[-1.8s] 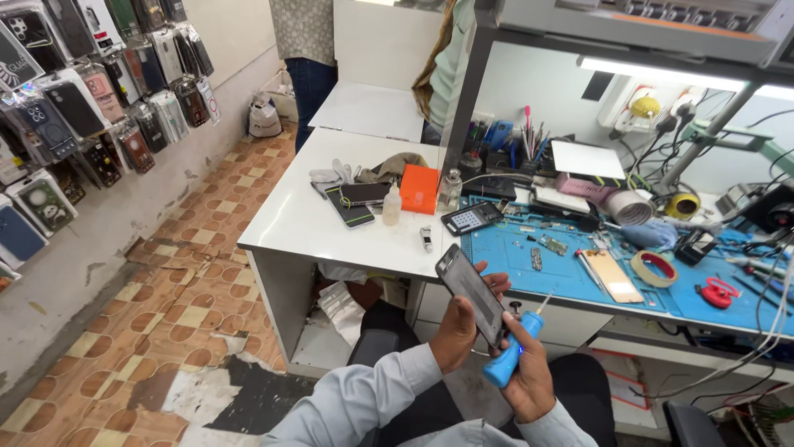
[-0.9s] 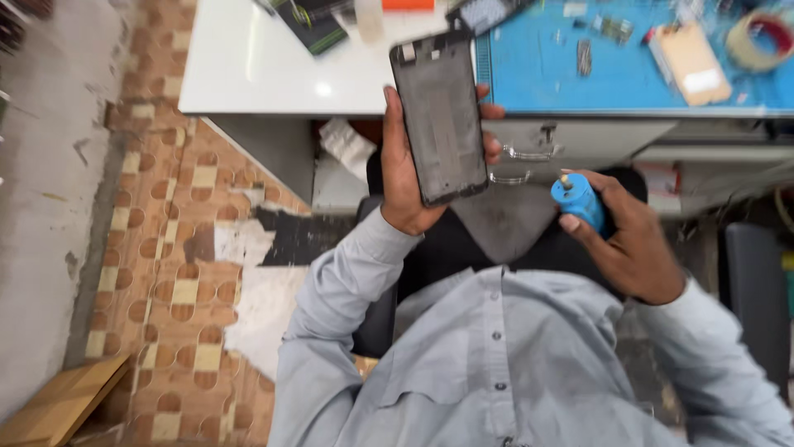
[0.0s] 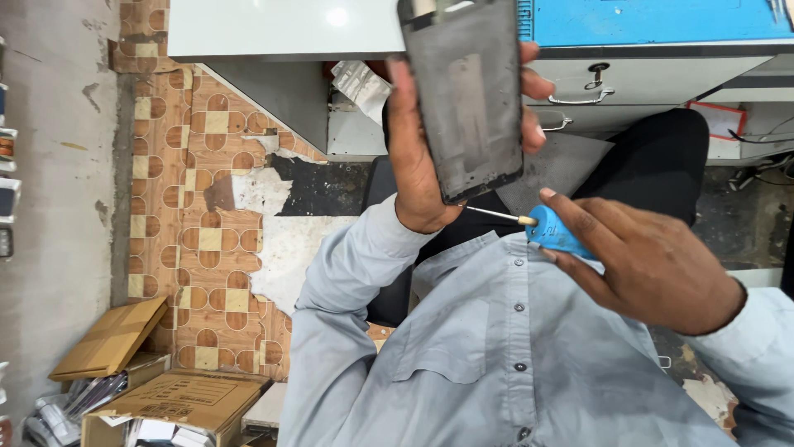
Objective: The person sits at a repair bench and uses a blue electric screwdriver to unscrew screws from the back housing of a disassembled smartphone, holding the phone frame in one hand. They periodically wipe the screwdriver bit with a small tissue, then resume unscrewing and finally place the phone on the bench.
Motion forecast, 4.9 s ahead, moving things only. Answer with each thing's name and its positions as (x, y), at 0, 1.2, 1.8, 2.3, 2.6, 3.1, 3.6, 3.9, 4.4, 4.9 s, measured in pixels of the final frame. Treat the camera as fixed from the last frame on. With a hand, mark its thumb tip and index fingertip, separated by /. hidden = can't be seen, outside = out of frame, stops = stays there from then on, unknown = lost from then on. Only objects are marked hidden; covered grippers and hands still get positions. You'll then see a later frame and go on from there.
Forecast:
disassembled smartphone frame: (464, 93) (413, 121) (406, 136) (431, 161) (405, 158) (428, 156) (450, 165) (452, 171) (436, 144) (428, 156)
blue electric screwdriver: (561, 233) (506, 252) (511, 253) (500, 256) (512, 253) (493, 244) (487, 254) (495, 266) (505, 292) (508, 250)
left hand: (382, 74)/(515, 56) (324, 159)/(446, 77) (312, 176)/(436, 88) (336, 225)/(446, 101) (323, 223)/(422, 105) (347, 210)/(436, 103) (366, 231)/(459, 106) (419, 231)/(457, 97) (442, 248)/(358, 123) (337, 193)/(445, 92)
right hand: (553, 264)/(542, 188) (491, 273)/(482, 217) (493, 273)/(483, 221) (485, 277)/(484, 219) (492, 272)/(497, 205) (477, 259)/(492, 191) (472, 275)/(481, 196) (475, 294)/(464, 204) (490, 317)/(455, 262) (492, 273)/(501, 194)

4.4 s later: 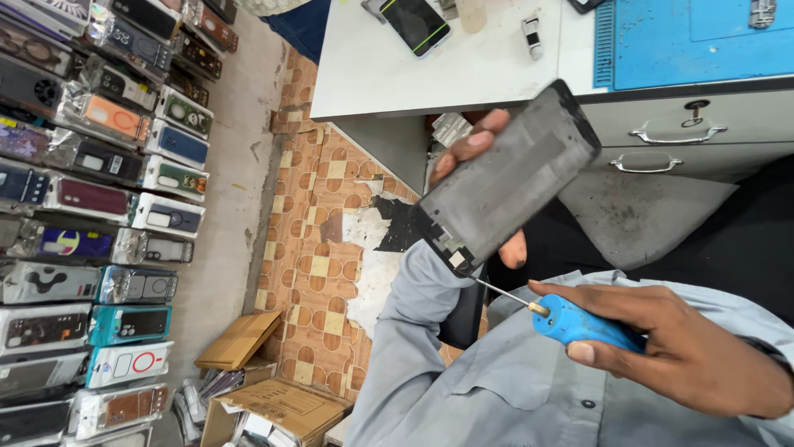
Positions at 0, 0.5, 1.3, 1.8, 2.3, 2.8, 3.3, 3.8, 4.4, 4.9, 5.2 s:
disassembled smartphone frame: (509, 178) (502, 189) (524, 212) (537, 194) (544, 172) (551, 176) (553, 176) (527, 153) (508, 131) (511, 134) (527, 142)
blue electric screwdriver: (583, 327) (589, 285) (559, 303) (552, 296) (592, 259) (609, 246) (642, 254) (641, 259) (651, 264) stops
left hand: (514, 272)/(442, 160) (423, 217)/(519, 135) (497, 254)/(531, 154) (467, 223)/(559, 137) (468, 198)/(571, 126) (489, 220)/(575, 121) (496, 215)/(573, 116) (464, 181)/(536, 95) (441, 143)/(507, 83) (446, 146)/(512, 89) (459, 153)/(529, 94)
right hand: (564, 347)/(532, 292) (572, 307)/(581, 228) (547, 329)/(541, 243) (545, 322)/(539, 242) (571, 280)/(591, 198) (592, 267)/(596, 191) (623, 246)/(609, 185) (623, 245)/(609, 199) (632, 247)/(618, 203) (628, 253)/(616, 210) (631, 247)/(617, 202)

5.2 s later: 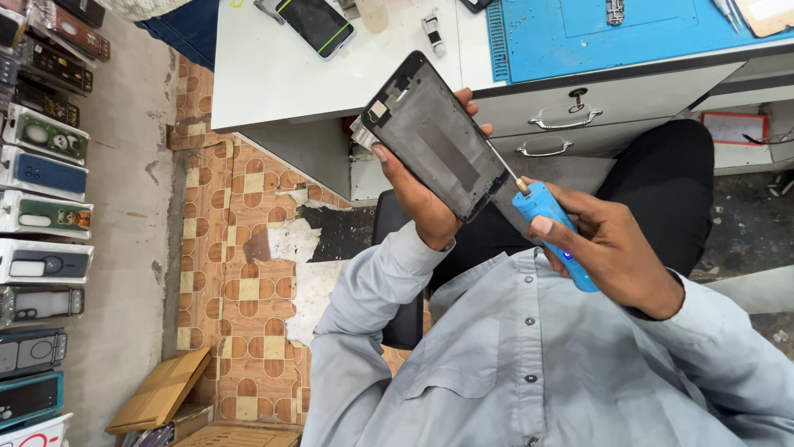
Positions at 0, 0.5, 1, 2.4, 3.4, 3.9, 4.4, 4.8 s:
disassembled smartphone frame: (435, 137) (459, 146) (455, 146) (558, 219) (569, 214) (531, 117) (478, 131) (484, 141)
blue electric screwdriver: (555, 236) (553, 215) (549, 219) (660, 165) (675, 157) (609, 168) (597, 158) (570, 98)
left hand: (371, 153)/(430, 90) (397, 160)/(464, 106) (403, 173)/(450, 100) (579, 167)/(599, 205) (571, 164)/(602, 147) (482, 144)/(549, 79) (423, 112)/(491, 93) (444, 107)/(507, 109)
right hand: (537, 225)/(521, 185) (536, 204)/(517, 164) (535, 210)/(516, 166) (620, 199)/(622, 161) (627, 170)/(634, 120) (597, 132)/(606, 118) (614, 108)/(575, 112) (563, 62)/(549, 58)

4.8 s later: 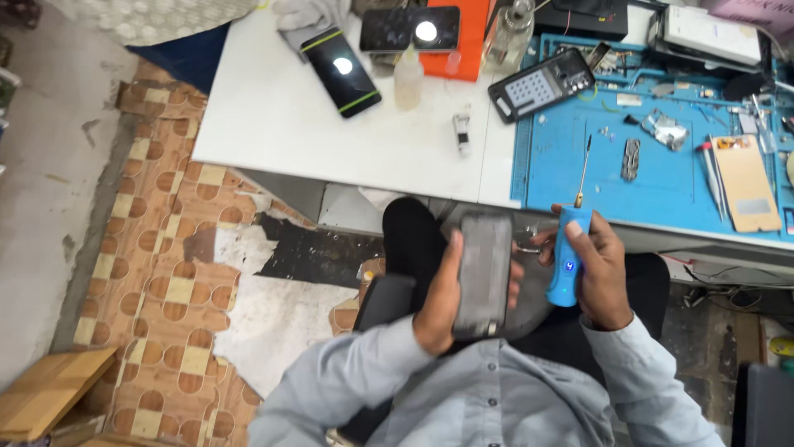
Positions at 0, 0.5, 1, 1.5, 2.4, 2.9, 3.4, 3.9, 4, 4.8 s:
disassembled smartphone frame: (483, 276) (503, 282) (504, 286) (521, 252) (449, 219) (412, 218) (429, 264) (445, 286) (441, 282) (418, 298)
blue electric screwdriver: (569, 255) (567, 212) (580, 230) (609, 222) (566, 191) (550, 234) (528, 355) (501, 390) (501, 390) (475, 418)
left hand: (452, 232)/(511, 248) (479, 275)/(508, 287) (490, 278)/(506, 288) (479, 261)/(504, 270) (410, 189)/(467, 193) (368, 200)/(421, 186) (369, 255)/(452, 215) (395, 270)/(468, 253) (390, 269)/(466, 251) (352, 307)/(423, 251)
right hand: (573, 223)/(558, 205) (559, 197)/(581, 154) (576, 238)/(591, 188) (599, 220)/(613, 188) (553, 163)/(556, 128) (552, 196)/(533, 156) (514, 368)/(509, 307) (485, 402)/(460, 347) (484, 404)/(462, 350) (461, 433)/(441, 369)

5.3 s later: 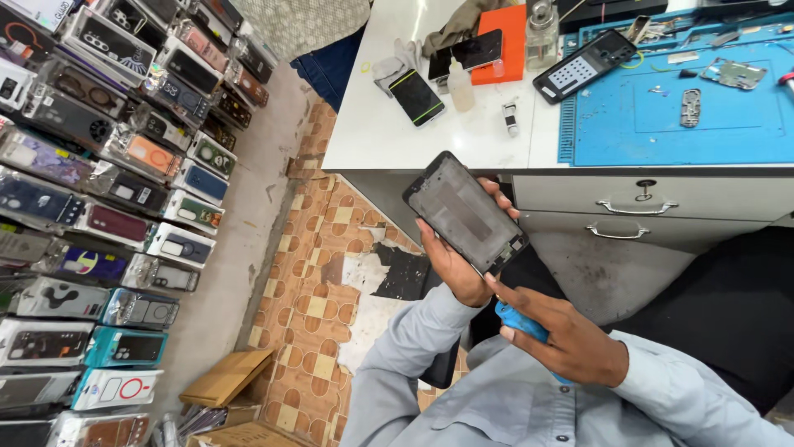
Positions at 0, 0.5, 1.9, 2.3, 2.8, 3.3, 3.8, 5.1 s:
disassembled smartphone frame: (465, 214) (510, 229) (545, 236) (546, 250) (543, 250) (537, 270) (543, 300) (554, 295)
blue electric screwdriver: (522, 322) (550, 336) (609, 334) (609, 334) (608, 336) (656, 360) (676, 365) (646, 375)
left hand: (414, 220)/(465, 173) (466, 247)/(525, 198) (523, 265)/(538, 193) (499, 256)/(546, 196) (491, 253)/(550, 205) (482, 247)/(531, 195) (486, 272)/(547, 223) (507, 293)/(549, 237)
right hand: (506, 332)/(488, 277) (524, 330)/(506, 268) (603, 308)/(562, 241) (600, 308)/(565, 239) (600, 311)/(562, 243) (666, 345)/(618, 260) (697, 357)/(644, 270) (629, 375)/(592, 288)

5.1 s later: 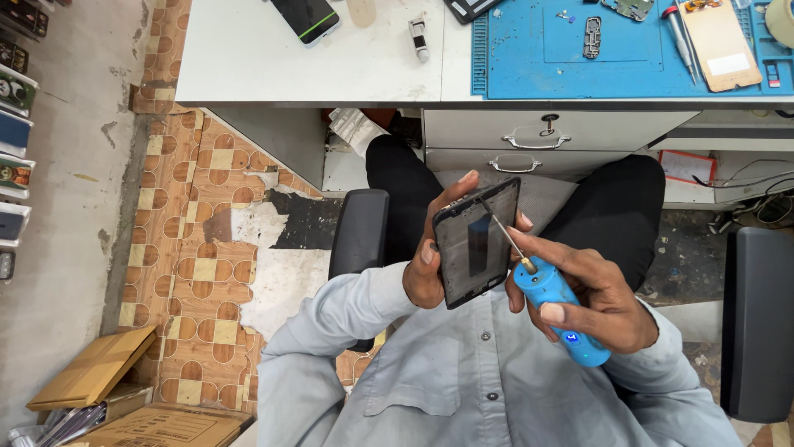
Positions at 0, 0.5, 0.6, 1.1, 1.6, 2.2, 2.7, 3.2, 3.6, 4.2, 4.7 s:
disassembled smartphone frame: (476, 242) (474, 241) (474, 241) (472, 235) (476, 232) (477, 243) (508, 245) (522, 225) (511, 206) (500, 131) (490, 58)
blue electric screwdriver: (561, 310) (561, 309) (561, 309) (571, 303) (582, 299) (581, 298) (598, 285) (617, 263) (604, 236) (600, 158) (584, 64)
left hand: (428, 245)/(469, 179) (425, 240)/(471, 179) (421, 239)/(470, 181) (418, 226)/(475, 171) (416, 215)/(494, 174) (421, 219)/(484, 177) (522, 296)/(527, 236) (539, 278)/(530, 201) (530, 248)/(501, 167) (524, 165)/(512, 95) (520, 88)/(526, 5)
right hand: (546, 312)/(511, 230) (547, 308)/(511, 229) (547, 308)/(510, 229) (564, 303)/(530, 222) (581, 295)/(552, 210) (578, 297)/(548, 210) (611, 282)/(587, 192) (632, 249)/(616, 158) (617, 209)/(594, 149) (556, 140)/(589, 108) (551, 42)/(570, 17)

